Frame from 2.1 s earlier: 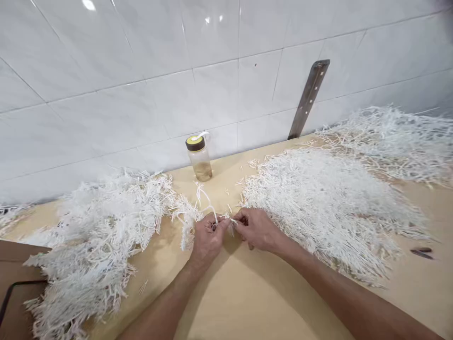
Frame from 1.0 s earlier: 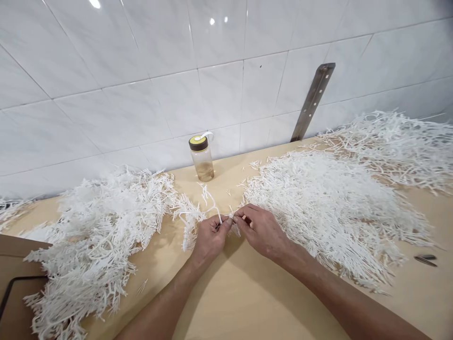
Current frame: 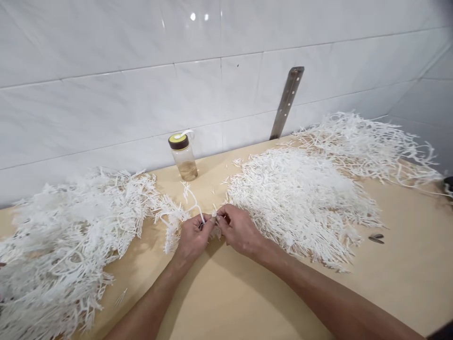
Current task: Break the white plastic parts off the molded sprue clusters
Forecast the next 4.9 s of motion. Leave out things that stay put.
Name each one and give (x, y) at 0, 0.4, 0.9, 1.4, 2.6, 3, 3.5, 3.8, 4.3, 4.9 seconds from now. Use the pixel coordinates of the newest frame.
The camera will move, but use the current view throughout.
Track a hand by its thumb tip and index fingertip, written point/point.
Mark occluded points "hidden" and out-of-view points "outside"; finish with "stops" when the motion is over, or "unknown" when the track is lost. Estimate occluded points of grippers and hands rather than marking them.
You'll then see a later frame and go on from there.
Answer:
left hand: (216, 218)/(215, 229) (214, 218)/(212, 229) (215, 219)/(210, 232) (218, 220)/(216, 230) (222, 226)/(221, 235) (223, 223)/(220, 236) (224, 227)/(219, 238) (224, 226)/(225, 235) (214, 217)/(215, 214) (211, 214)/(208, 220)
right hand: (221, 218)/(218, 222) (216, 218)/(216, 224) (220, 220)/(217, 223) (228, 212)/(228, 210) (229, 212)/(226, 217) (222, 215)/(220, 215) (222, 217)/(223, 225) (234, 198)/(237, 204) (231, 202)/(232, 205) (226, 205)/(226, 215)

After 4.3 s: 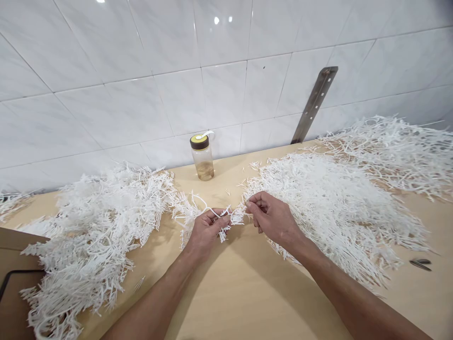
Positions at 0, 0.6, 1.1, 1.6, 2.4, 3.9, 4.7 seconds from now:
left hand: (232, 217)/(232, 215) (229, 214)/(224, 220) (234, 218)/(227, 218) (233, 220)/(228, 230) (233, 219)/(228, 229) (232, 219)/(228, 228) (235, 221)/(229, 232)
right hand: (249, 204)/(249, 207) (244, 206)/(243, 217) (237, 213)/(239, 222) (242, 214)/(239, 220) (241, 217)/(237, 217) (247, 209)/(243, 205) (242, 217)/(239, 219)

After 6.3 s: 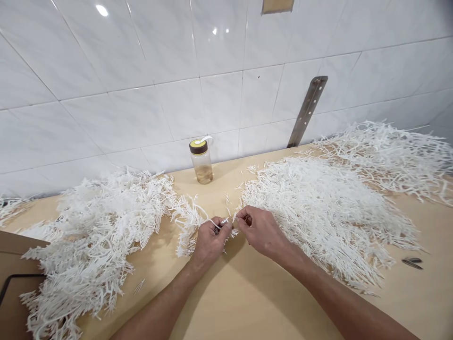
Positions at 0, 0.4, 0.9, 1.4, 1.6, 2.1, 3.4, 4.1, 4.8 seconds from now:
left hand: (234, 224)/(229, 234) (228, 218)/(227, 223) (226, 216)/(224, 225) (228, 218)/(228, 225) (228, 218)/(229, 224) (230, 220)/(230, 222) (225, 218)/(223, 227) (231, 219)/(226, 225) (230, 221)/(227, 228)
right hand: (241, 220)/(239, 223) (247, 208)/(246, 211) (232, 226)/(229, 224) (229, 220)/(235, 231) (229, 222)/(235, 231) (233, 224)/(233, 227) (234, 226)/(235, 227) (234, 222)/(233, 228) (236, 228)/(236, 232)

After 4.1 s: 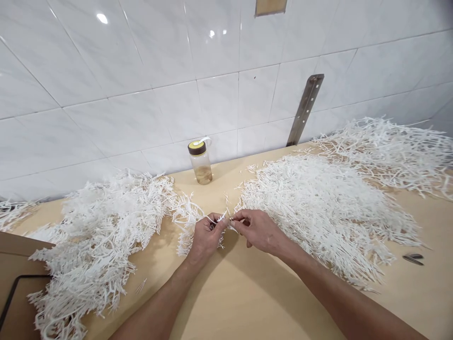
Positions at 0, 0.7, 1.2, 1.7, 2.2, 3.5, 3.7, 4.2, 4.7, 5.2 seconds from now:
white plastic sprue cluster: (212, 221) (213, 222) (213, 222) (214, 222) (212, 224) (213, 228) (207, 223) (211, 226) (211, 225) (212, 230)
left hand: (229, 219)/(226, 225) (229, 221)/(227, 227) (229, 222)/(221, 235) (231, 224)/(224, 236) (228, 220)/(226, 231) (228, 224)/(225, 234) (222, 216)/(218, 230) (224, 219)/(223, 230) (225, 220)/(223, 230) (230, 227)/(227, 236)
right hand: (233, 222)/(232, 228) (235, 228)/(235, 231) (235, 227)/(235, 232) (247, 215)/(245, 219) (237, 216)/(237, 222) (239, 220)/(240, 221) (248, 213)/(247, 212) (234, 225)/(234, 233) (235, 230)/(237, 233) (238, 226)/(240, 229)

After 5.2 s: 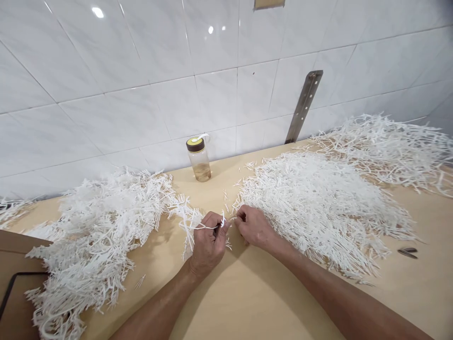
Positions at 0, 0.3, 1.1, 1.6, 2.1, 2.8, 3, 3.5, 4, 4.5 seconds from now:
white plastic sprue cluster: (211, 227) (206, 218) (215, 215) (219, 217) (220, 214) (217, 213) (217, 213) (211, 211) stops
left hand: (228, 223)/(225, 232) (222, 212)/(219, 224) (220, 208)/(225, 220) (223, 212)/(223, 227) (227, 212)/(225, 213) (228, 214)/(224, 215) (228, 214)/(224, 217) (218, 210)/(215, 212) (222, 213)/(216, 215) (220, 210)/(215, 211)
right hand: (236, 222)/(238, 225) (255, 201)/(255, 203) (242, 211)/(235, 207) (236, 217)/(231, 214) (234, 212)/(231, 215) (231, 215)/(230, 221) (230, 214)/(230, 218) (228, 218)/(228, 216) (230, 223)/(231, 211) (233, 216)/(231, 215)

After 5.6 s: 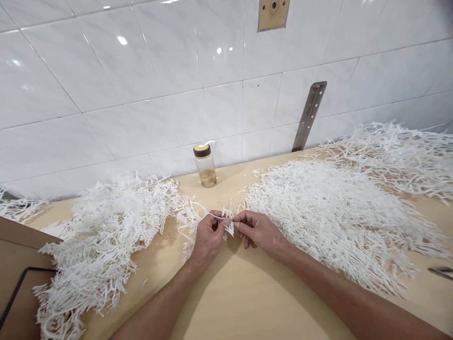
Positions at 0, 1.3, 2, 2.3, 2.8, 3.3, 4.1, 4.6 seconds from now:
left hand: (232, 219)/(224, 219) (236, 225)/(230, 224) (238, 226)/(230, 223) (232, 222)/(228, 225) (231, 221)/(228, 229) (233, 224)/(226, 235) (231, 221)/(229, 228) (231, 226)/(231, 231)

